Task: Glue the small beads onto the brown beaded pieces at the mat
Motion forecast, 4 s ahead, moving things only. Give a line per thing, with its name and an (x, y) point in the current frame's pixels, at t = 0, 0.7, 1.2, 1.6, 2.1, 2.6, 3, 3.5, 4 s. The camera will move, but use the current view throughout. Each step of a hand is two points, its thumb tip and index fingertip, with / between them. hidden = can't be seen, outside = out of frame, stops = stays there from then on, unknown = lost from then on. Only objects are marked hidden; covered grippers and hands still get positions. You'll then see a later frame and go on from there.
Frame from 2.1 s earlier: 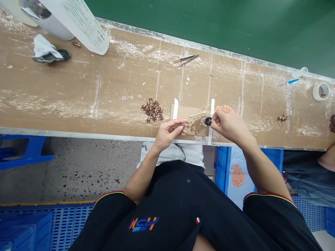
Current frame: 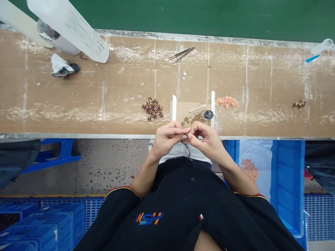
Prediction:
brown beaded piece: (188, 133) (189, 133) (190, 132) (194, 132) (197, 132) (196, 134) (215, 128) (289, 113) hidden
left hand: (190, 138)/(191, 130) (190, 135)/(193, 132) (192, 134)/(191, 133) (195, 134)/(194, 133) (199, 135)/(197, 134) (199, 135)/(194, 135) (171, 125)/(172, 118) (147, 114)/(146, 117) (144, 117)/(141, 119)
right hand: (185, 136)/(191, 139) (190, 133)/(190, 138) (189, 133)/(194, 136) (192, 133)/(197, 136) (196, 134)/(199, 137) (195, 134)/(199, 138) (216, 130)/(218, 134) (285, 118)/(292, 118) (269, 113)/(272, 113)

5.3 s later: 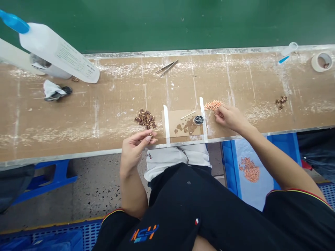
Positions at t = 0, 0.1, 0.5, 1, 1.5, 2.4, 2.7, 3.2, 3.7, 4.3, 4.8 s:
brown beaded piece: (152, 135) (155, 134) (172, 131) (172, 132) (171, 131) (170, 133) (181, 135) (181, 141) stops
small orange bead: hidden hidden (214, 114) (203, 118) (202, 118) (203, 118) (193, 135) (183, 141) hidden hidden hidden
left hand: (153, 136)/(152, 130) (157, 135)/(155, 129) (172, 131)/(172, 126) (171, 133)/(173, 128) (170, 133)/(173, 128) (170, 134)/(171, 129) (181, 138)/(180, 134) (183, 144)/(182, 139) (184, 146)/(184, 140) (183, 147)/(184, 142) (182, 144)/(184, 140)
right hand: (216, 115)/(217, 118) (216, 117)/(219, 119) (215, 116)/(218, 118) (204, 119)/(207, 120) (203, 120)/(207, 120) (203, 119)/(208, 121) (192, 133)/(195, 138) (182, 141)/(186, 146) (180, 144)/(186, 147) (176, 146)/(184, 147) (180, 142)/(186, 144)

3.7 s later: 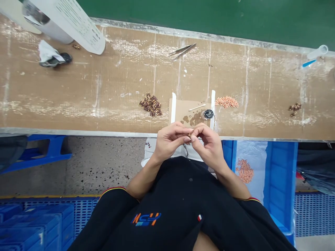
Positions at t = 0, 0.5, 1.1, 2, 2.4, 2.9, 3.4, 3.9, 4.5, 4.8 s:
brown beaded piece: (189, 135) (188, 135) (190, 133) (189, 133) (186, 136) (204, 132) (287, 108) hidden hidden hidden
left hand: (193, 138)/(193, 132) (191, 140)/(192, 135) (190, 136)/(192, 133) (191, 134)/(188, 133) (188, 136)/(185, 133) (157, 114)/(155, 114) (151, 110)/(149, 111) (149, 113)/(150, 112) (145, 116)/(148, 113) (146, 118)/(144, 114)
right hand: (187, 136)/(193, 140) (185, 137)/(190, 140) (189, 133)/(193, 138) (190, 135)/(194, 138) (186, 138)/(190, 140) (206, 131)/(208, 136) (287, 113)/(286, 111) (235, 111)/(234, 111) (235, 108)/(236, 110) (238, 109)/(237, 110)

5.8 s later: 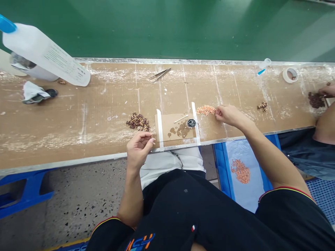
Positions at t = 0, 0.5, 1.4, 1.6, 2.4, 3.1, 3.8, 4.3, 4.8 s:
brown beaded piece: (154, 138) (156, 138) (160, 138) (161, 138) (160, 139) (163, 142) (175, 143) hidden hidden
small orange bead: hidden (215, 115) (196, 121) (196, 121) (196, 122) (195, 123) (178, 143) (187, 142) (186, 144)
left hand: (154, 138)/(152, 135) (157, 138)/(155, 135) (161, 140)/(160, 137) (161, 140)/(161, 137) (161, 140)/(160, 138) (163, 142)/(162, 140) (175, 145)/(174, 141) (156, 137)/(161, 138) (154, 138)/(157, 138)
right hand: (218, 115)/(217, 117) (216, 119)/(218, 120) (197, 122)/(198, 124) (197, 122)/(197, 123) (197, 122)/(197, 123) (196, 124)/(197, 126) (178, 142)/(181, 148) (187, 142)/(190, 146) (185, 145)/(187, 148)

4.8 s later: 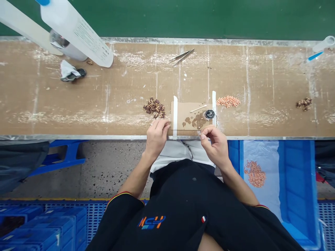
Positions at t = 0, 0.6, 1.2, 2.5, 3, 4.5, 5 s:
brown beaded piece: hidden (184, 125) (185, 128) (185, 133) (185, 138) stops
small orange bead: (200, 135) (190, 140) (196, 140) (187, 134) hidden hidden hidden
left hand: (167, 125)/(170, 125) (186, 120)/(182, 120) (187, 129)/(184, 123) (188, 136)/(186, 130) (188, 141)/(189, 136) (189, 139)/(182, 138) (189, 139)/(181, 138)
right hand: (200, 135)/(202, 139) (189, 140)/(190, 144) (195, 139)/(196, 145) (186, 135)/(189, 139) (184, 140)/(188, 141) (182, 139)/(191, 143) (182, 138)/(191, 142)

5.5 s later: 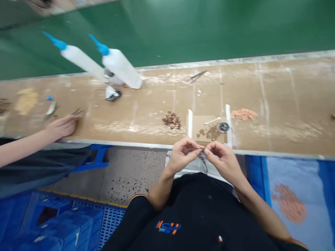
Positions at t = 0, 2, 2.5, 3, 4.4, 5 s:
white glue bottle with blue nozzle: (121, 68) (111, 85) (29, 120) outside hidden hidden
brown beaded piece: (203, 151) hidden hidden (192, 153) (192, 157) (318, 129)
left hand: (205, 152)/(198, 151) (123, 81)/(108, 74) (47, 112)/(21, 114) (15, 112)/outside (191, 158)/(195, 150) (172, 124)/(173, 125)

